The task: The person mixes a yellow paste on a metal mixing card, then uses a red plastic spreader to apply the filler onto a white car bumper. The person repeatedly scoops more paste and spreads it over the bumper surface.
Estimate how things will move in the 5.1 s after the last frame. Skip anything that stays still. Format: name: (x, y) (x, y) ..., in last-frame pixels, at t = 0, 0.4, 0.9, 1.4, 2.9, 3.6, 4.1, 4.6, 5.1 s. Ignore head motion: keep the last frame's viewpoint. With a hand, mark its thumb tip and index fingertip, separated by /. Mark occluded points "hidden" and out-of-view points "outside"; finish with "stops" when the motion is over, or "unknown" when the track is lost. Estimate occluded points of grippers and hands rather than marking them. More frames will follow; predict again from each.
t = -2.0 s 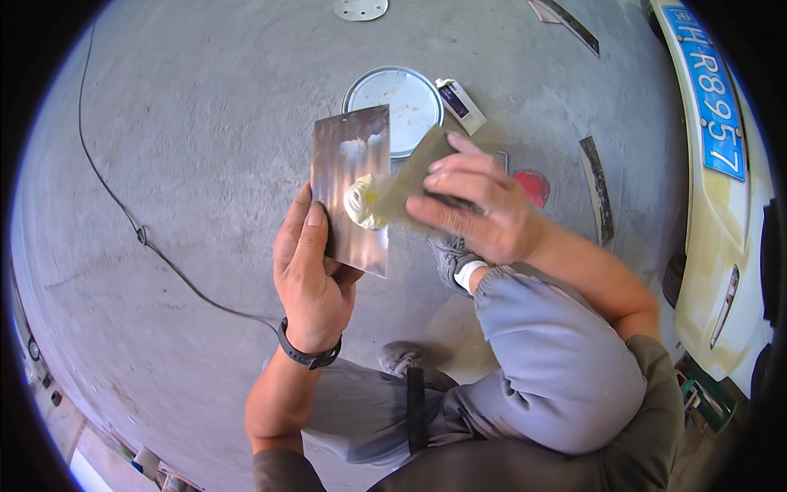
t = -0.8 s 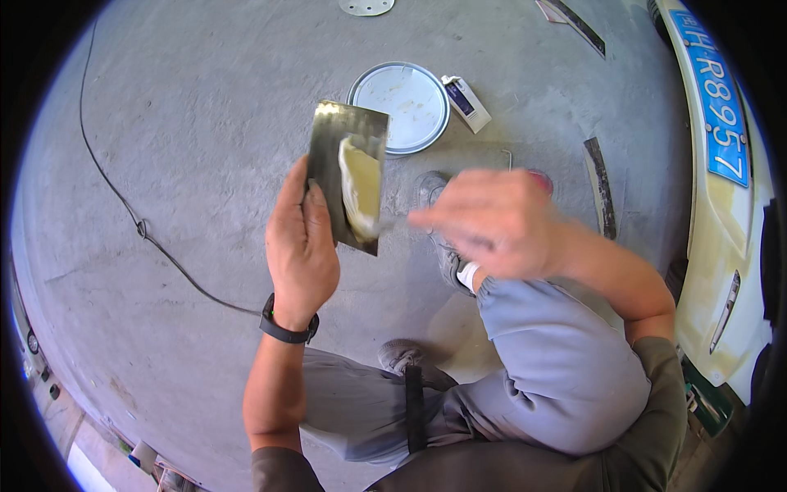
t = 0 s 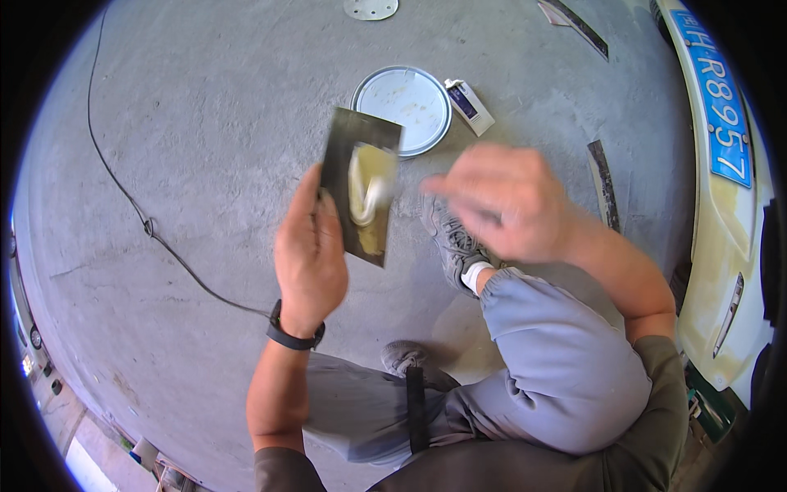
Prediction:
shiny metal mixing card: (360, 184) (360, 185) (367, 188) (371, 188) (331, 164) (369, 173) (359, 172) (315, 156) (321, 149)
dull metal scraper blade: (421, 197) (404, 228) (405, 219) (398, 198) (451, 159) (418, 224) (396, 220) (447, 138) (417, 214)
left hand: (325, 198)/(320, 163) (324, 199)/(322, 165) (327, 203)/(328, 165) (324, 203)/(321, 162) (299, 192)/(312, 169) (329, 189)/(335, 160) (315, 225)/(330, 180) (303, 208)/(303, 183) (322, 203)/(313, 186)
right hand: (453, 209)/(420, 186) (448, 227)/(420, 217) (454, 217)/(416, 204) (444, 219)/(413, 206) (477, 160)/(450, 125) (431, 217)/(403, 171) (428, 257)/(389, 259) (471, 149)/(449, 143) (427, 230)/(416, 216)

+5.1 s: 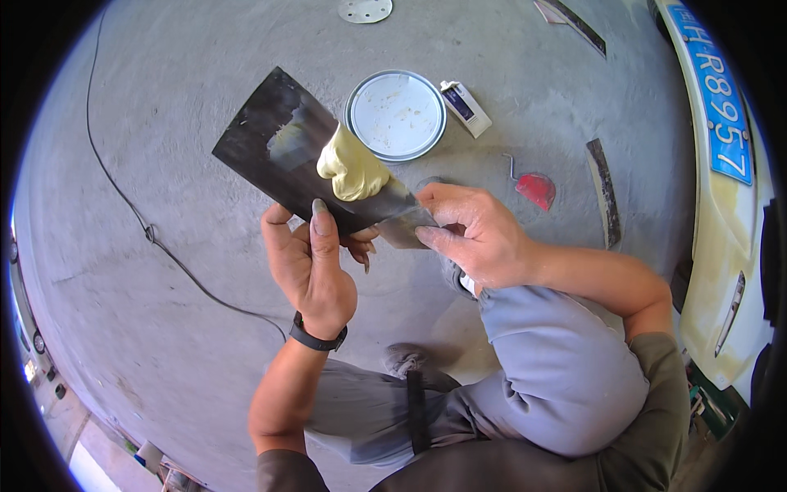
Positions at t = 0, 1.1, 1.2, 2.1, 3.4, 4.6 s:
shiny metal mixing card: (315, 160) (337, 178) (339, 175) (345, 186) (362, 202) (358, 182)
dull metal scraper blade: (412, 221) (424, 234) (435, 201) (407, 237) (416, 197) (393, 231)
left hand: (317, 214)/(309, 196) (303, 190)/(314, 167) (307, 191)/(310, 166) (325, 209)/(321, 180) (314, 219)/(333, 183) (320, 207)/(329, 182)
right hand: (422, 237)/(411, 223) (429, 221)/(407, 184) (453, 192)/(435, 160) (436, 234)/(411, 218) (459, 232)/(422, 220) (442, 250)/(416, 241)

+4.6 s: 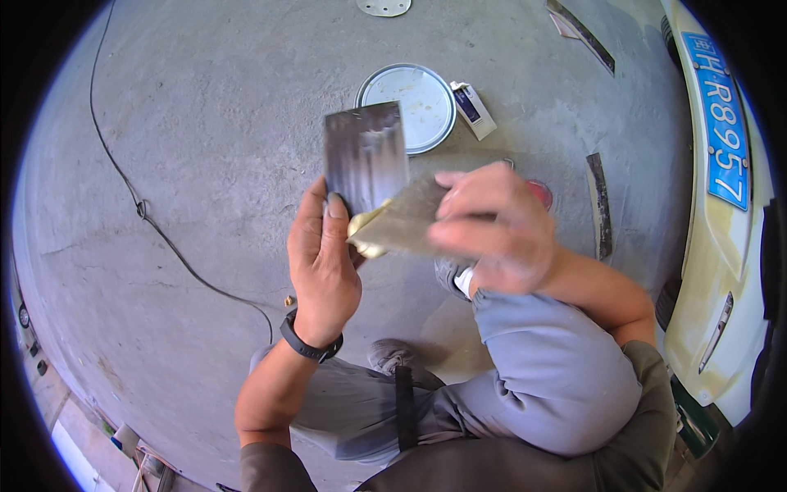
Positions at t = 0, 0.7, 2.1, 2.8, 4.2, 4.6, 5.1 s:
shiny metal mixing card: (366, 170) (368, 181) (296, 140) (337, 138) (584, 286) (624, 370) (628, 400)
dull metal scraper blade: (406, 219) (438, 158) (420, 123) (472, 198) stops
red plastic spreader: (539, 193) (539, 193) (539, 193) (523, 196) (541, 423) (543, 413) (545, 404)
left hand: (327, 191)/(336, 167) (318, 204)/(342, 172) (276, 195)/(287, 184) (308, 182)/(324, 166) (568, 294)/(563, 289) (614, 388)/(612, 379) (623, 408)/(619, 409)
right hand: (448, 243)/(427, 231) (468, 202)/(437, 185) (418, 131)/(423, 118) (536, 205)/(536, 192) (543, 435)/(552, 416) (557, 386)/(550, 373) (548, 407)/(545, 403)

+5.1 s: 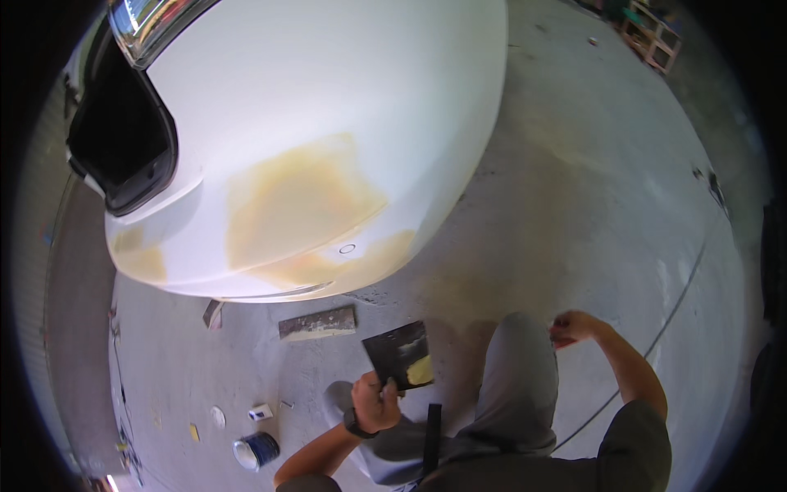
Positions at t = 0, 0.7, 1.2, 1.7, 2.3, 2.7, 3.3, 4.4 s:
shiny metal mixing card: (400, 357) (483, 337) (478, 335) (480, 315) (518, 203) (509, 202) (493, 250) hidden
red plastic spreader: (557, 333) (600, 322) (536, 269) (513, 277) (568, 251) (539, 250) (548, 229) (406, 134)
left hand: (388, 381)/(393, 382) (463, 362)/(465, 355) (463, 351)/(465, 347) (465, 328)/(465, 328) (500, 214)/(502, 202) (496, 213)/(496, 201) (488, 272)/(481, 265) (478, 280)/(478, 275)
right hand: (552, 338)/(558, 331) (606, 318)/(606, 319) (542, 268)/(535, 258) (517, 277)/(512, 274) (574, 253)/(573, 236) (549, 267)/(538, 249) (554, 230)/(547, 225) (430, 123)/(417, 104)

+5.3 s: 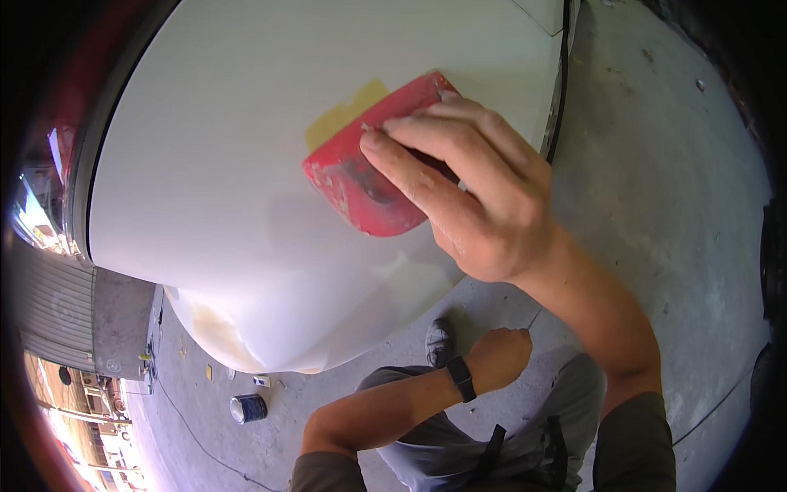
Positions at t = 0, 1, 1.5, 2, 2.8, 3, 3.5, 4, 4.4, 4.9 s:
shiny metal mixing card: (534, 320) (532, 319) (534, 304) (536, 285) (534, 309) hidden hidden hidden (553, 302) hidden
red plastic spreader: (379, 157) (373, 162) (423, 259) (604, 279) (544, 264) (431, 197) (367, 169) (426, 274) (345, 154) (386, 209)
left hand: (511, 354)/(513, 348) (512, 355)/(513, 349) (521, 341)/(531, 327) (517, 299)/(518, 291) (525, 307)/(525, 298) (534, 320)/(532, 311) (540, 326)/(541, 314) (538, 327)/(549, 313) (531, 332)/(533, 322) (528, 333)/(533, 328)
right hand: (415, 171)/(376, 139) (409, 179)/(362, 150) (436, 282)/(420, 260) (607, 292)/(600, 269) (568, 272)/(554, 250) (484, 202)/(439, 169) (408, 184)/(357, 159) (452, 276)/(420, 261) (390, 152)/(328, 127) (411, 227)/(377, 202)

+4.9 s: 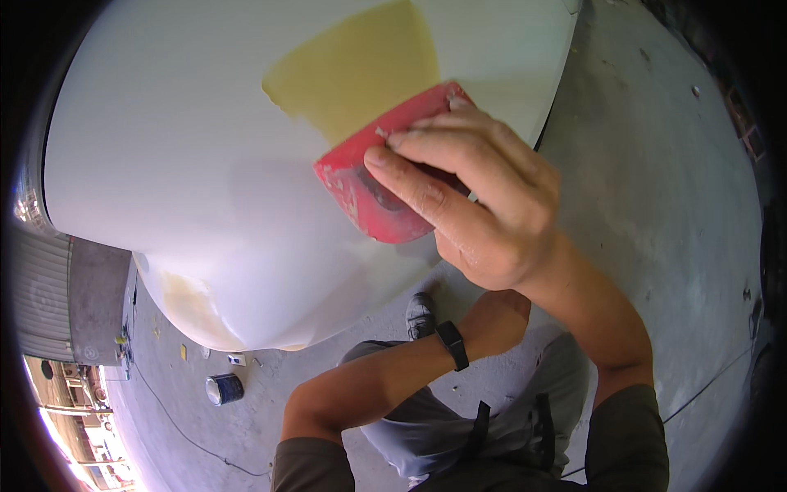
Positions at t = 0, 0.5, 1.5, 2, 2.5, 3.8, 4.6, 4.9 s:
red plastic spreader: (391, 165) (431, 248) (396, 197) (335, 93) (399, 200) (404, 226) (353, 114) (405, 209)
right hand: (417, 187)/(382, 155) (442, 258)/(423, 232) (407, 233)/(374, 197) (360, 136)/(325, 82) (409, 236)/(383, 207) (413, 260)/(390, 228) (361, 151)/(353, 104) (415, 238)/(397, 212)

